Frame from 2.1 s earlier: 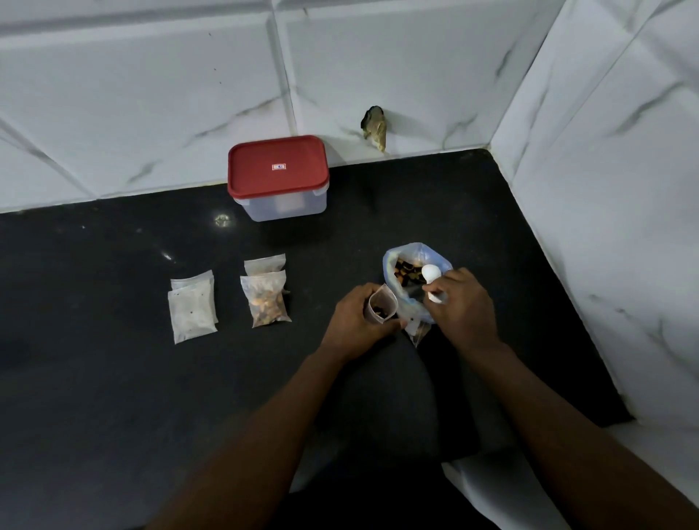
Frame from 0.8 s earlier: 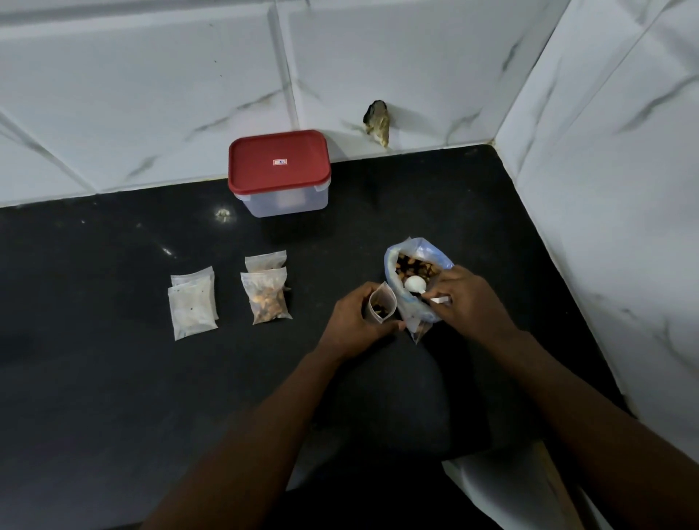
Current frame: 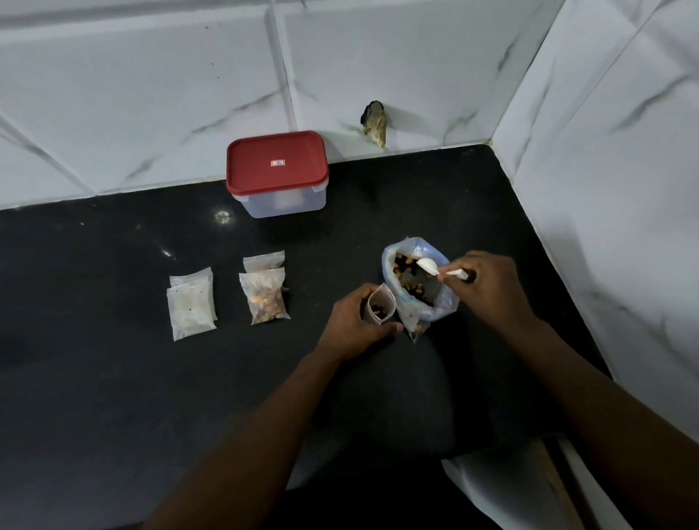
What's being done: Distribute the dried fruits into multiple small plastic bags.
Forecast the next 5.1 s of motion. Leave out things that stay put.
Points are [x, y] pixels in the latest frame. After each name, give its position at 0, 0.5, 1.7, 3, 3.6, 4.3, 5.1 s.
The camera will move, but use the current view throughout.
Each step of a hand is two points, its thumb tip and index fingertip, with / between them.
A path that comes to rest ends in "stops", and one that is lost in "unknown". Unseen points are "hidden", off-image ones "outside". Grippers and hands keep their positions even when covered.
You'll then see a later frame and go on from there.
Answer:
white plastic measuring scoop: [435, 269] [423, 288] [405, 286] [444, 280] [412, 293] [414, 284] [405, 302]
left hand: [400, 326]/[390, 294] [401, 329]/[392, 300] [393, 332]/[382, 297] [393, 339]/[383, 300] [397, 344]/[394, 310] [395, 342]/[393, 309] [393, 337]/[384, 301]
right hand: [444, 281]/[443, 274] [430, 297]/[427, 290] [428, 294]/[421, 288] [454, 288]/[455, 278] [424, 295]/[420, 292] [424, 288]/[420, 288] [420, 315]/[417, 302]

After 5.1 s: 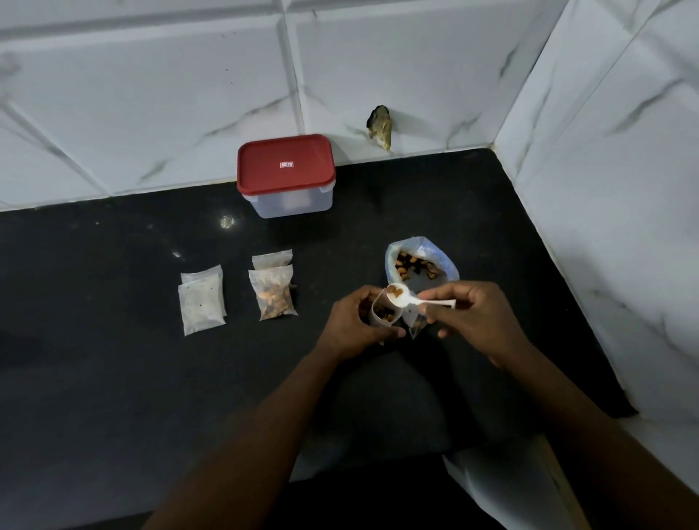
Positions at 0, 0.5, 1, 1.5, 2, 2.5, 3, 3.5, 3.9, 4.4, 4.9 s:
white plastic measuring scoop: [411, 298] [424, 292] [436, 286] stops
small clear zip bag: [386, 309] [384, 311] [388, 315] [377, 318] [339, 331] [297, 339] [276, 337] [270, 318] stops
left hand: [398, 332]/[390, 298] [398, 334]/[388, 298] [374, 312]/[384, 296] [365, 307]/[370, 305] [330, 315]/[337, 315] [289, 324]/[295, 323] [263, 324]/[270, 319] [257, 304]/[264, 303] [254, 295]/[255, 295] [226, 283]/[228, 280] [182, 306]/[175, 299]
right hand: [425, 309]/[422, 297] [436, 304]/[437, 294] [440, 296]/[439, 282] [399, 320]/[406, 297] [356, 320]/[353, 315] [306, 329]/[308, 319] [277, 317]/[274, 319] [269, 303]/[275, 298] [278, 289]/[277, 283] [245, 279]/[244, 272] [214, 292]/[214, 282]

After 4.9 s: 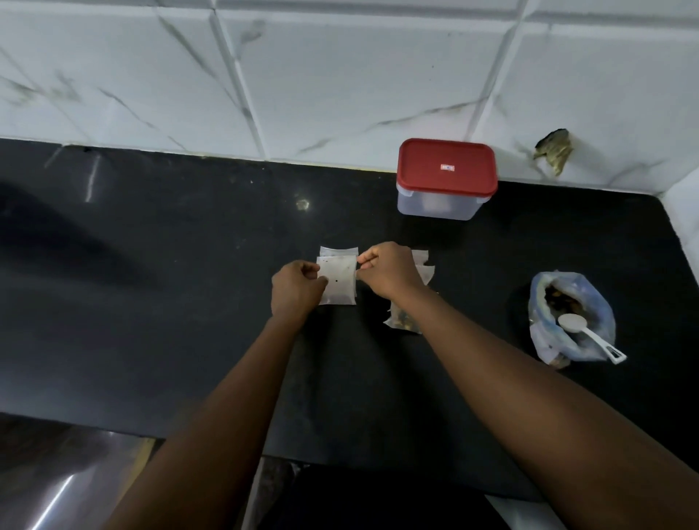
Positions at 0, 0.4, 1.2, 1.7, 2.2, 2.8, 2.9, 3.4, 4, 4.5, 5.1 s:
white plastic measuring scoop: [583, 329] [583, 329] [583, 329] [583, 329] [583, 329] [583, 329] [578, 329] [578, 328] [572, 325] [572, 323] [560, 302]
small clear zip bag: [337, 280] [338, 280] [399, 260] [504, 307] [550, 323] [539, 323] [542, 326] [536, 331] [537, 323] [536, 315] [524, 318]
left hand: [324, 277]/[316, 268] [325, 277]/[318, 268] [422, 279]/[396, 237] [533, 327]/[515, 285] [585, 342]/[559, 304] [563, 344]/[539, 298] [560, 348]/[536, 303] [573, 346]/[520, 301] [559, 341]/[533, 302] [552, 337]/[530, 283] [530, 339]/[529, 305]
right hand: [359, 272]/[359, 263] [345, 276]/[360, 255] [416, 271]/[420, 257] [530, 301]/[530, 293] [586, 305]/[586, 302] [596, 352]/[610, 339] [598, 355]/[611, 343] [585, 353]/[595, 335] [591, 349]/[596, 335] [588, 344]/[590, 327] [578, 315]/[578, 305]

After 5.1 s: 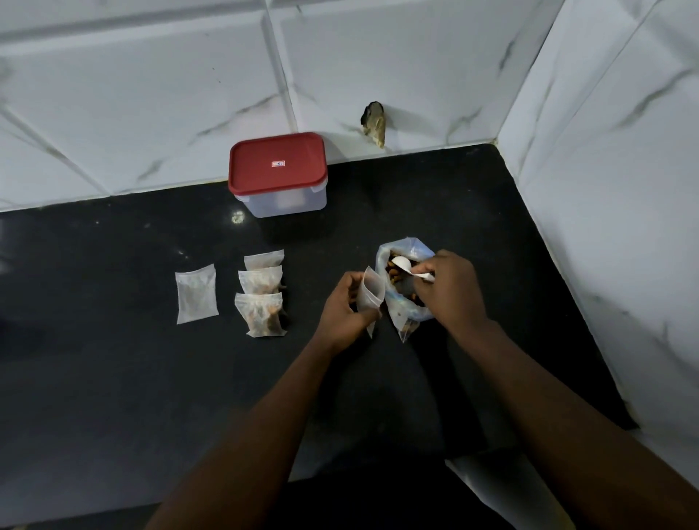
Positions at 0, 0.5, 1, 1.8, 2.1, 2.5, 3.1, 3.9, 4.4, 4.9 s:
white plastic measuring scoop: [410, 268] [401, 282] [402, 260] [424, 277] [422, 283] [415, 294] [411, 294] [409, 281] [403, 273] [382, 302]
small clear zip bag: [370, 294] [373, 299] [373, 298] [371, 299] [378, 318] [382, 324] [382, 325] [374, 316] [373, 300] [371, 310]
left hand: [377, 312]/[372, 281] [382, 311]/[379, 285] [381, 313]/[379, 287] [379, 312]/[377, 286] [383, 330]/[381, 305] [393, 339]/[391, 317] [384, 344]/[385, 316] [376, 334]/[377, 307] [376, 320]/[370, 288] [390, 324]/[380, 285]
right hand: [416, 278]/[416, 268] [410, 289]/[406, 286] [405, 271]/[406, 269] [436, 280]/[428, 273] [432, 281]/[425, 279] [433, 295]/[427, 292] [424, 296]/[419, 292] [422, 286]/[416, 280] [427, 284]/[418, 276] [395, 309]/[390, 295]

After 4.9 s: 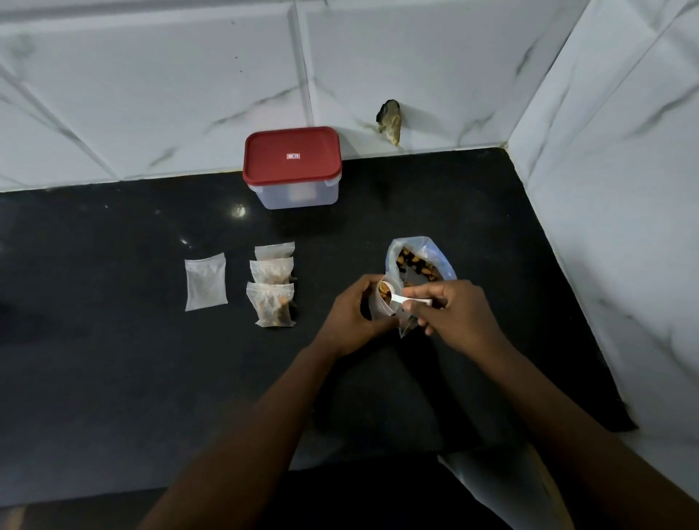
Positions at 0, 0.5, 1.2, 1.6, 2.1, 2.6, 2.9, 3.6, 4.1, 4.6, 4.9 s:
white plastic measuring scoop: [395, 296] [393, 294] [439, 274] [411, 265] [414, 256] [403, 256] [416, 262] [409, 269] [412, 262] [421, 265] [405, 266]
small clear zip bag: [382, 304] [377, 304] [383, 290] [386, 288] [385, 289] [378, 287] [378, 288] [377, 290] [377, 291] [376, 294] [374, 296]
left hand: [402, 318]/[392, 280] [395, 316]/[385, 280] [402, 311]/[389, 262] [402, 310]/[397, 262] [399, 311]/[395, 264] [395, 310]/[388, 262] [394, 312]/[387, 264] [394, 314]/[386, 265] [391, 319]/[387, 268] stops
right hand: [408, 304]/[404, 289] [415, 303]/[413, 293] [444, 286]/[448, 275] [415, 279]/[419, 275] [421, 270]/[427, 269] [409, 265]/[415, 260] [424, 276]/[426, 271] [419, 277]/[416, 273] [423, 272]/[420, 266] [432, 275]/[429, 270] [415, 273]/[412, 268]

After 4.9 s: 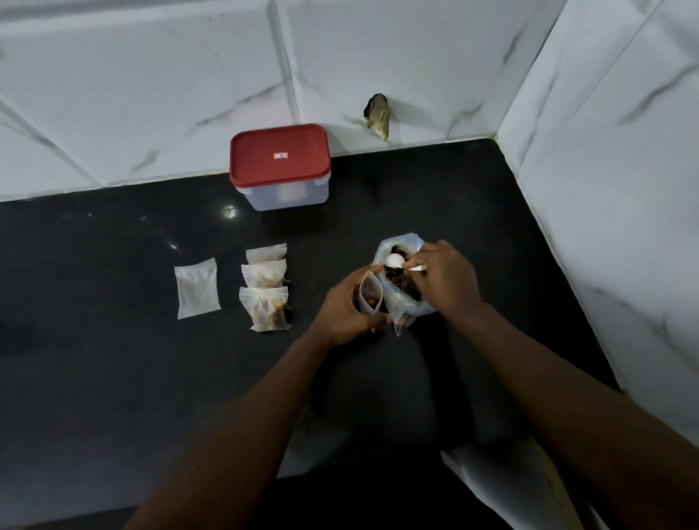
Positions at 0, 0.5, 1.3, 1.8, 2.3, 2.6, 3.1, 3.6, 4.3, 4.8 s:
white plastic measuring scoop: [400, 263] [422, 266] [402, 283] [406, 272] [410, 265] [394, 291] [385, 308] [417, 277] [404, 269] [400, 265]
small clear zip bag: [369, 295] [367, 298] [372, 301] [366, 302] [367, 302] [372, 310] [376, 315] [379, 305] [375, 296] [375, 294]
left hand: [384, 320]/[379, 270] [382, 322]/[378, 272] [384, 326]/[381, 280] [385, 325]/[381, 273] [390, 324]/[375, 283] [395, 330]/[377, 290] [393, 332]/[379, 292] [388, 324]/[380, 290] [384, 318]/[381, 286] [385, 317]/[384, 287]
right hand: [410, 270]/[406, 265] [428, 273]/[429, 263] [412, 289]/[409, 283] [415, 276]/[413, 275] [425, 270]/[420, 269] [412, 296]/[406, 288] [401, 322]/[395, 311] [437, 285]/[430, 283] [406, 271]/[406, 266] [408, 266]/[407, 266]

